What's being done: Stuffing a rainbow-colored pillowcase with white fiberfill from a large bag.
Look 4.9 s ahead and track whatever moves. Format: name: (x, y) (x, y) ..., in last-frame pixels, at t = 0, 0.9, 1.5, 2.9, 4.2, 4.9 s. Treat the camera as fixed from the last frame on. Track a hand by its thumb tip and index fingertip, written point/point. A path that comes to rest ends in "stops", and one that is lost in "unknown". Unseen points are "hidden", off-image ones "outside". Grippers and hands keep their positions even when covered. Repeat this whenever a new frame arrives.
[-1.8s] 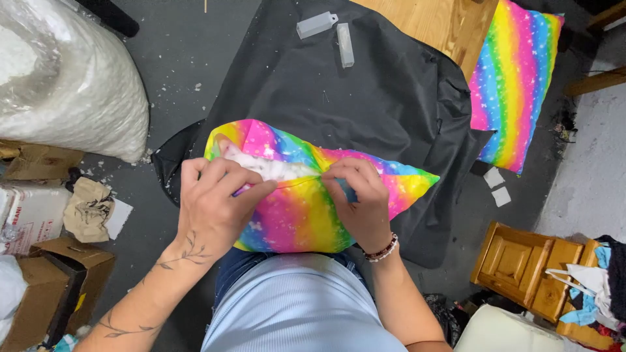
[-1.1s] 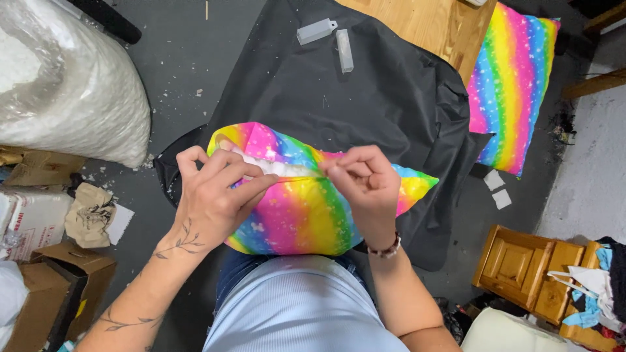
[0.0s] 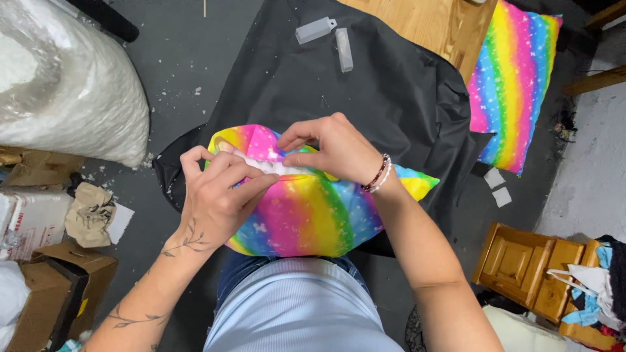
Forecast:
small sewing pin: (324, 101) (324, 101) (324, 101) (324, 101) (326, 102) (306, 100)
left hand: (269, 175)/(275, 175) (261, 162)/(263, 167) (268, 169)/(263, 169) (282, 174)/(283, 175) (279, 163)/(281, 164) (269, 161)/(272, 163)
right hand: (287, 164)/(283, 149) (308, 185)/(309, 163) (330, 182)/(315, 183) (326, 189)/(293, 180) (326, 109)/(328, 97) (309, 105)/(312, 94)

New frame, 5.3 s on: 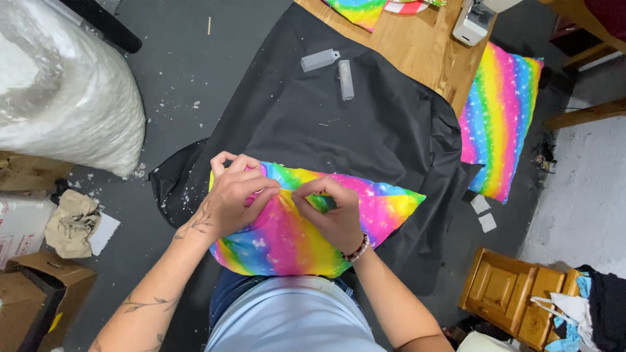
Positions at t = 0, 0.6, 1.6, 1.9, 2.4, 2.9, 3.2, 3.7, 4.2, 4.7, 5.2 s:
small sewing pin: (291, 196) (287, 202) (299, 202) (303, 206) (305, 213) hidden hidden hidden hidden hidden hidden
left hand: (274, 187)/(276, 189) (272, 191)/(274, 193) (284, 188)/(287, 195) (295, 190)/(296, 204) (303, 202)/(302, 210) (289, 180)/(294, 180) (281, 188)/(276, 178) (265, 166)/(263, 172) (253, 153)/(253, 164) (267, 163)/(275, 151) (272, 151)/(255, 157)
right hand: (291, 200)/(297, 198) (288, 200)/(294, 208) (300, 207)/(310, 208) (303, 210)/(311, 209) (306, 214)/(313, 205) (297, 206)/(299, 187) (306, 203)/(310, 190) (306, 203)/(312, 192) (307, 203)/(311, 192) (307, 203)/(311, 192) (300, 200)/(301, 178)

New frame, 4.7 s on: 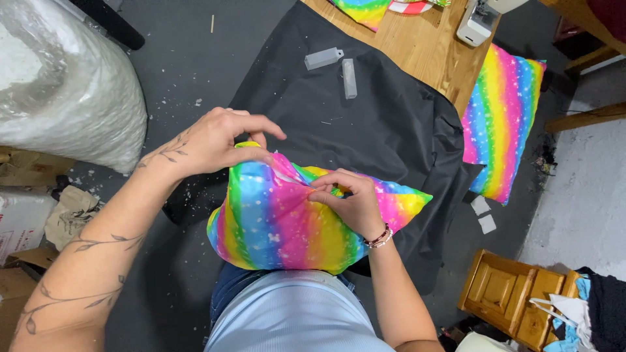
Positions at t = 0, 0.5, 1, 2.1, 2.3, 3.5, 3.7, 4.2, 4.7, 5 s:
left hand: (269, 157)/(277, 144) (274, 144)/(256, 150) (279, 162)/(271, 152) (248, 190)/(249, 194) (243, 183)/(245, 190) (242, 190)/(238, 196) (244, 185)/(242, 189) (251, 166)/(248, 170) (244, 168)/(241, 169) (244, 174)/(241, 171)
right hand: (308, 197)/(312, 186) (301, 194)/(302, 172) (279, 160)/(285, 150) (274, 159)/(289, 170) (274, 160)/(289, 171) (271, 159)/(286, 171) (272, 160)/(287, 170) (261, 167)/(276, 176) (291, 173)/(297, 156) (298, 189)/(300, 184)

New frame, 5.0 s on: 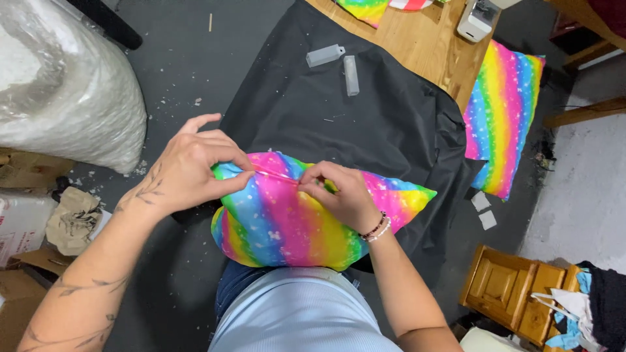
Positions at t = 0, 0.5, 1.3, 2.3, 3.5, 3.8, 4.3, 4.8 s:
small sewing pin: (329, 120) (329, 120) (329, 120) (321, 122) (270, 177) (270, 180) (280, 184) (281, 188)
left hand: (246, 174)/(243, 172) (252, 177)/(248, 176) (271, 180)/(264, 180) (266, 174)/(268, 172) (265, 179)/(265, 177) (269, 178)/(266, 178) (269, 175)/(274, 181) (277, 185)/(282, 190)
right hand: (300, 189)/(303, 184) (308, 190)/(282, 189) (309, 191)/(298, 183) (329, 137)/(325, 124) (274, 182)/(280, 189) (273, 182)/(282, 185) (282, 191)/(293, 192) (280, 197)/(294, 197)

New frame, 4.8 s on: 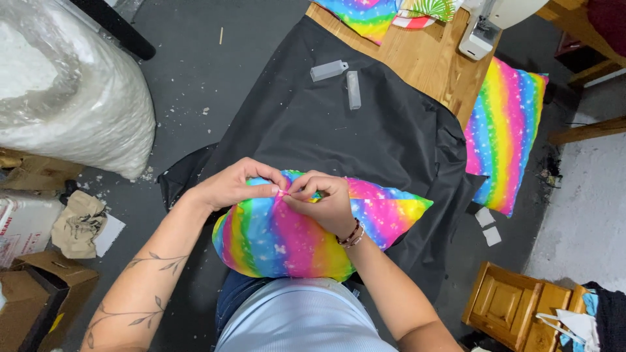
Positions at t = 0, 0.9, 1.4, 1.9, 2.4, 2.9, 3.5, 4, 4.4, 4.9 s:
rainbow stuffed pillow: (305, 227) (292, 225) (281, 214) (269, 204) (268, 194) (278, 191) (277, 190) (283, 193) (280, 191) (281, 183)
left hand: (280, 191)/(284, 196) (226, 169)/(233, 152) (222, 175)/(220, 178) (228, 143)/(213, 123) (221, 123)/(214, 117) (241, 136)/(224, 126) (238, 135)/(234, 133) (238, 135)/(260, 111) (238, 138)/(244, 130) (229, 135)/(213, 125)
right hand: (281, 203)/(295, 204) (275, 190)/(277, 186) (273, 188)/(272, 187) (265, 175)/(265, 170) (268, 171)/(265, 170) (270, 172)/(252, 161) (272, 171)/(242, 151) (277, 180)/(252, 155) (270, 177)/(248, 141) (265, 172)/(258, 127)

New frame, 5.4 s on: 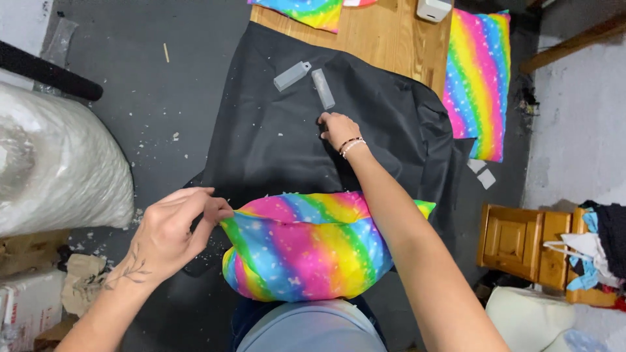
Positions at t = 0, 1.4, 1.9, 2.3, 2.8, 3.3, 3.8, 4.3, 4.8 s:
rainbow stuffed pillow: (308, 244) (287, 259) (283, 262) (284, 262) (288, 267) (291, 268) (298, 261) (300, 259) (315, 266)
small sewing pin: (321, 135) (222, 231) (219, 235) (219, 231) (224, 228) (233, 230) (247, 231) hidden hidden
left hand: (224, 205)/(215, 219) (212, 212)/(206, 221) (212, 215)/(194, 229) (210, 208)/(200, 218) (221, 217)/(211, 214) (226, 213)/(220, 222) (244, 217)/(253, 234) (244, 217)/(256, 226) (225, 209)/(222, 216)
right hand: (323, 137)/(322, 124) (234, 229)/(232, 229) (232, 231)/(231, 234) (229, 229)/(236, 231) (233, 224)/(258, 236) (245, 227)/(273, 237) (255, 230)/(293, 240) (251, 234)/(284, 204) (276, 236)/(277, 213)

